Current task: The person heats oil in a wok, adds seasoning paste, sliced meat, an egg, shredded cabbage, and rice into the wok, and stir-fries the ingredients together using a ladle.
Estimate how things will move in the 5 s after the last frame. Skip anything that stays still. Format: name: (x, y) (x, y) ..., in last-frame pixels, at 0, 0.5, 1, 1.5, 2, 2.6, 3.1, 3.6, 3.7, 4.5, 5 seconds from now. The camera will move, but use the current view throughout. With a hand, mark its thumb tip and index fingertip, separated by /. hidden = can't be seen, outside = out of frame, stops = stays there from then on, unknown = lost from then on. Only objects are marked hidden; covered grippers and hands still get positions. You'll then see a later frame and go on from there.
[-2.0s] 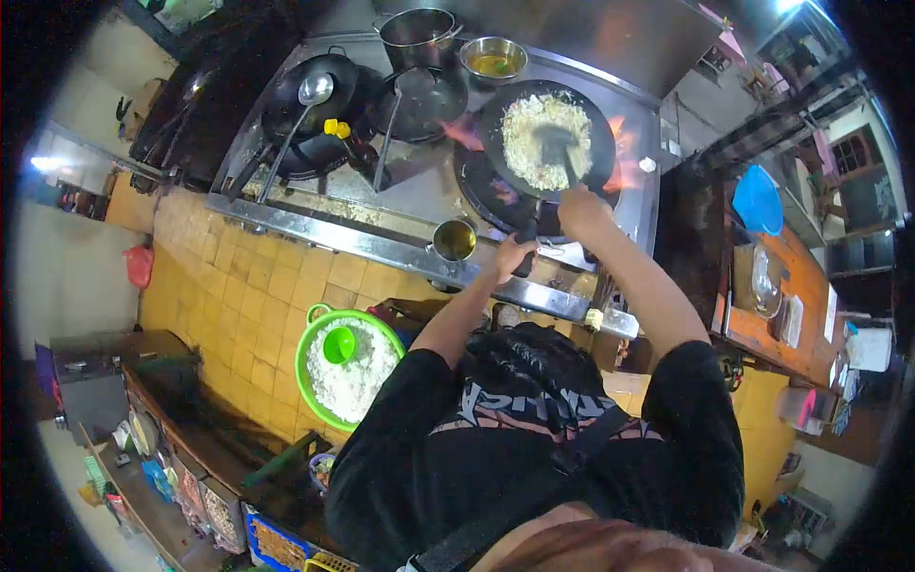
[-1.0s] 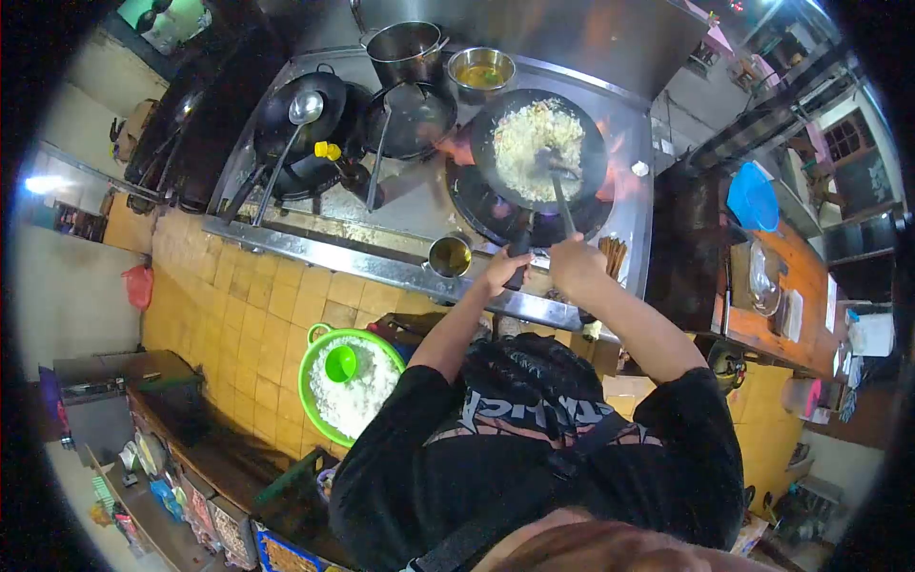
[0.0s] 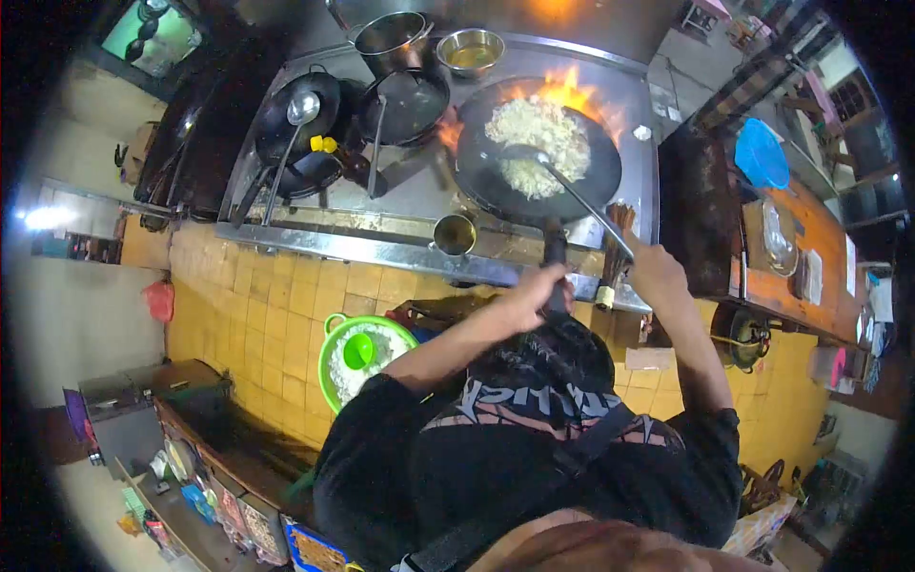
black wok with fried rice: (539, 149) (536, 143) (529, 121) (518, 119) (513, 108) (521, 117) (515, 115) (518, 115) (518, 115) (520, 115) (505, 128)
long metal ladle with dark grip: (575, 194) (596, 163) (565, 138) (519, 110) (519, 103) (533, 106) (545, 124) (546, 95) (536, 102) (530, 110) (532, 138)
left hand: (568, 262)/(570, 276) (554, 257)/(556, 266) (532, 236)/(526, 236) (528, 238)/(519, 237) (526, 231)/(521, 235) (528, 239)/(518, 239) (527, 236)/(524, 244) stops
right hand: (644, 267)/(630, 229) (664, 252)/(663, 220) (632, 146)/(619, 147) (574, 34)/(568, 50) (561, 18)/(558, 39) (550, 37)/(548, 55) (557, 74)/(554, 86) (586, 65)/(588, 84) (583, 56)/(583, 74) (584, 67)/(581, 76) (546, 118)/(544, 130)

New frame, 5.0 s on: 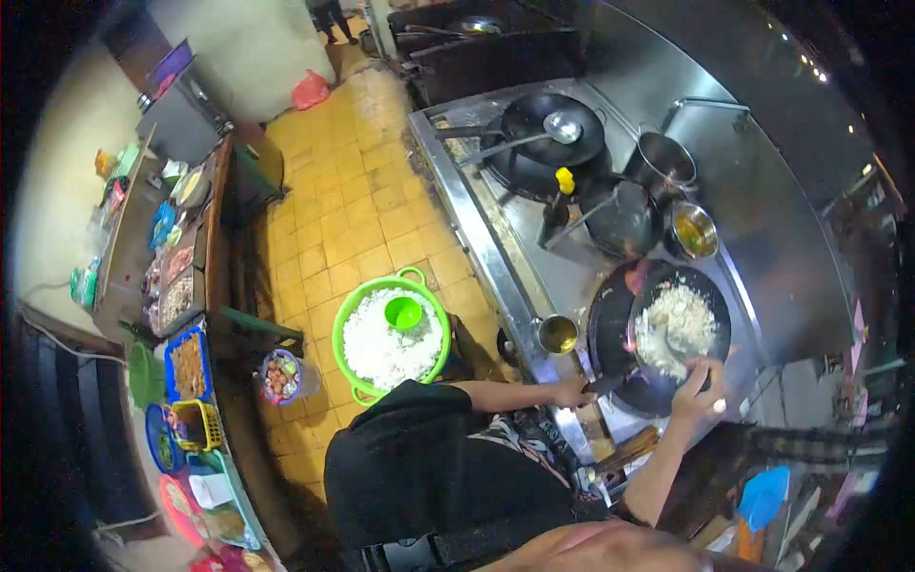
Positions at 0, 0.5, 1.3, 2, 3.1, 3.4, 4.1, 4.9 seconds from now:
long metal ladle with dark grip: (688, 357) (677, 381) (655, 376) (666, 373) (691, 381) (688, 379) (682, 375) (677, 382)
left hand: (595, 395)/(585, 394) (596, 395)/(585, 393) (599, 397)/(592, 392) (513, 366)/(512, 372) unknown
right hand: (708, 358)/(698, 361) (643, 429)/(651, 430) (614, 442)/(634, 429) (637, 432)/(652, 424) (655, 425)/(674, 416) unknown

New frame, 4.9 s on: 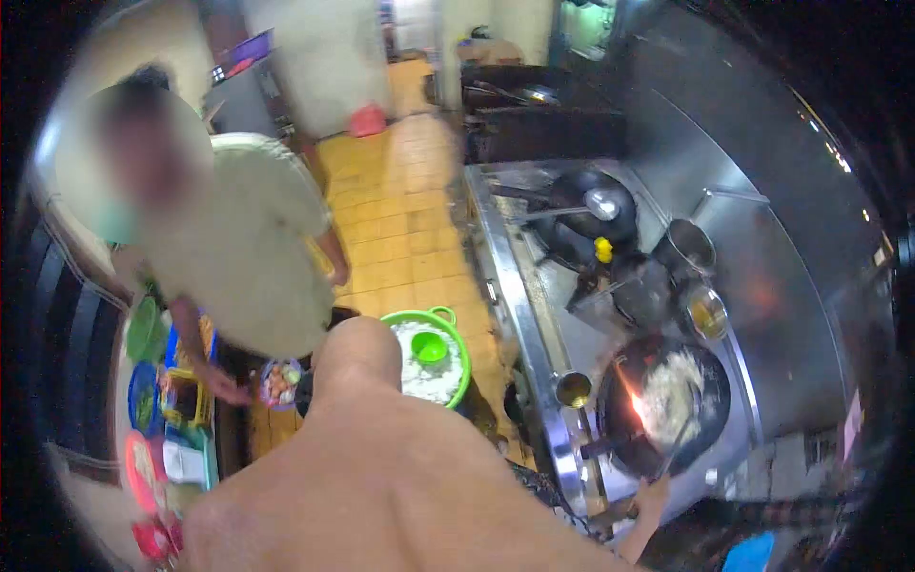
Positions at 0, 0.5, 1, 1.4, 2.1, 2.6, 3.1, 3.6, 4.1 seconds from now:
black wok with fried rice: (675, 399) (675, 399) (675, 399) (675, 399) (676, 399) (679, 400) (678, 403) (674, 418) (677, 419)
long metal ladle with dark grip: (679, 436) (681, 446) (683, 444) (693, 457) (676, 432) (667, 433) (678, 443) (669, 459) (667, 472)
right hand: (646, 477)/(664, 470) (646, 487)/(661, 482) (648, 489)/(651, 486) (658, 491)/(664, 492) (634, 480)/(654, 473) (639, 482)/(654, 475) (658, 476)/(662, 477) (647, 529)/(657, 516) (631, 529)/(643, 520)

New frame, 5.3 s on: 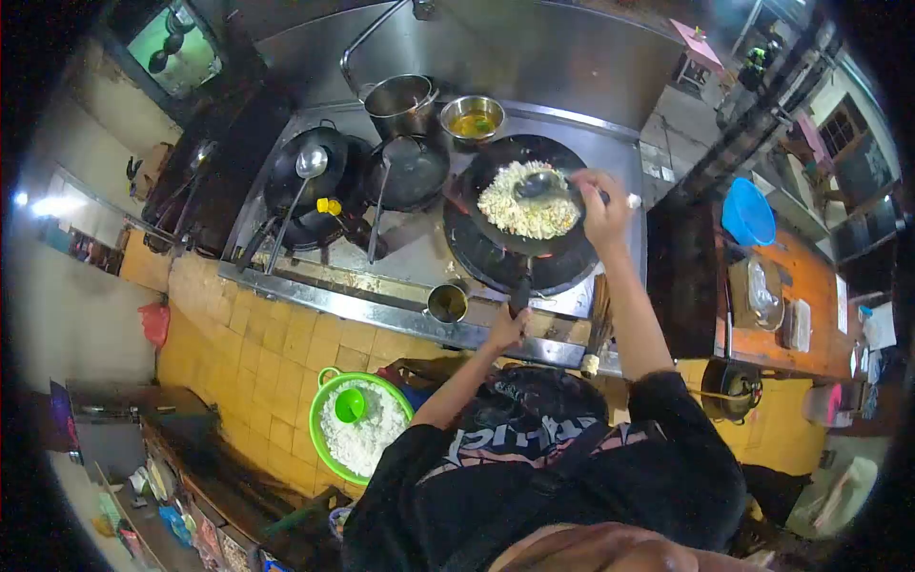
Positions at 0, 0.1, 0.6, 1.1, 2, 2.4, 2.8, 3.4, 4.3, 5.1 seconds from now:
black wok with fried rice: (528, 196) (528, 195) (525, 196) (526, 195) (520, 195) (521, 197) (522, 193) (546, 221) (539, 229) (535, 199)
long metal ladle with dark grip: (560, 189) (549, 170) (548, 186) (548, 199) (534, 183) (527, 199) (547, 219) (578, 251) (570, 283) (577, 252)
left hand: (529, 306)/(522, 305) (528, 307)/(521, 308) (527, 307)/(519, 305) (527, 304)/(519, 306) (525, 304)/(520, 303) (526, 307)/(518, 307) (527, 306)/(520, 306) (557, 292)/(553, 299) (540, 318)/(535, 329) (528, 293)/(523, 294)
right hand: (590, 178)/(583, 176) (562, 143)/(558, 148) (561, 112)/(559, 117) (561, 136)/(562, 148) (575, 121)/(574, 132) (573, 132)/(566, 142) (564, 168)/(559, 180) (621, 317)/(620, 291) (623, 352)/(617, 322) (589, 317)/(603, 286)

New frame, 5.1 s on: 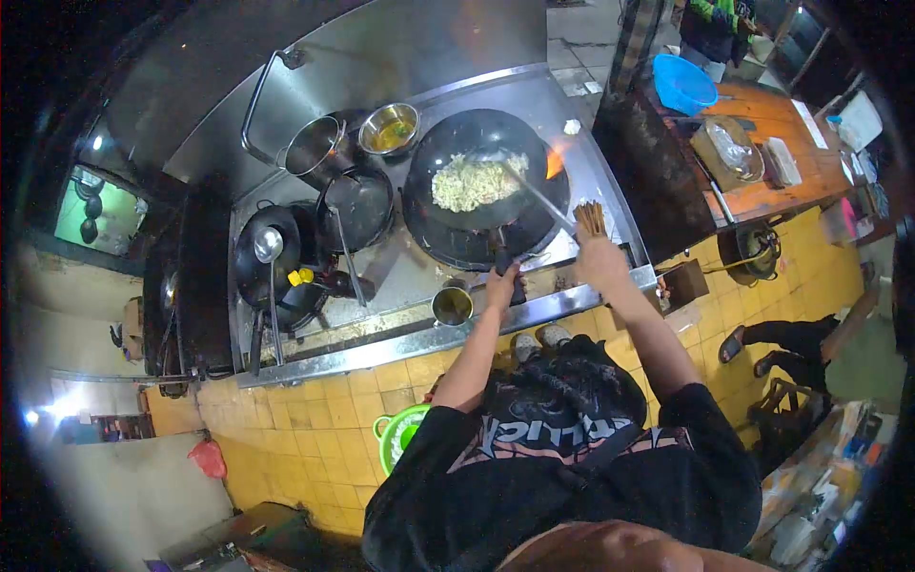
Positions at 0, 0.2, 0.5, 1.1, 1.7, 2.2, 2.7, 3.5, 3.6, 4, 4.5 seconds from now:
black wok with fried rice: (479, 172) (474, 170) (472, 171) (506, 193) (503, 191) (481, 175) (474, 174) stops
long metal ladle with dark grip: (542, 199) (537, 221) (513, 209) (536, 231) (562, 210) (537, 197) (521, 223) (459, 161) (472, 156) (492, 162) (539, 178)
left hand: (518, 259)/(514, 262) (517, 258)/(511, 262) (515, 262)/(513, 268) (521, 259)/(523, 268) (551, 294)/(553, 302) (517, 265)/(502, 261) (514, 299)/(500, 287) (503, 340)/(493, 334) (500, 338)/(492, 332) (502, 326)/(493, 322) (513, 316)/(505, 311)
right hand: (584, 252)/(582, 218) (554, 273)/(558, 246) (579, 264)/(574, 240) (607, 276)/(602, 256) (637, 257)/(624, 230) (592, 248)/(586, 221) (579, 263)/(578, 264) (467, 85)/(476, 106) (464, 89)/(471, 106) (495, 114)/(491, 116) (580, 227)/(577, 208)

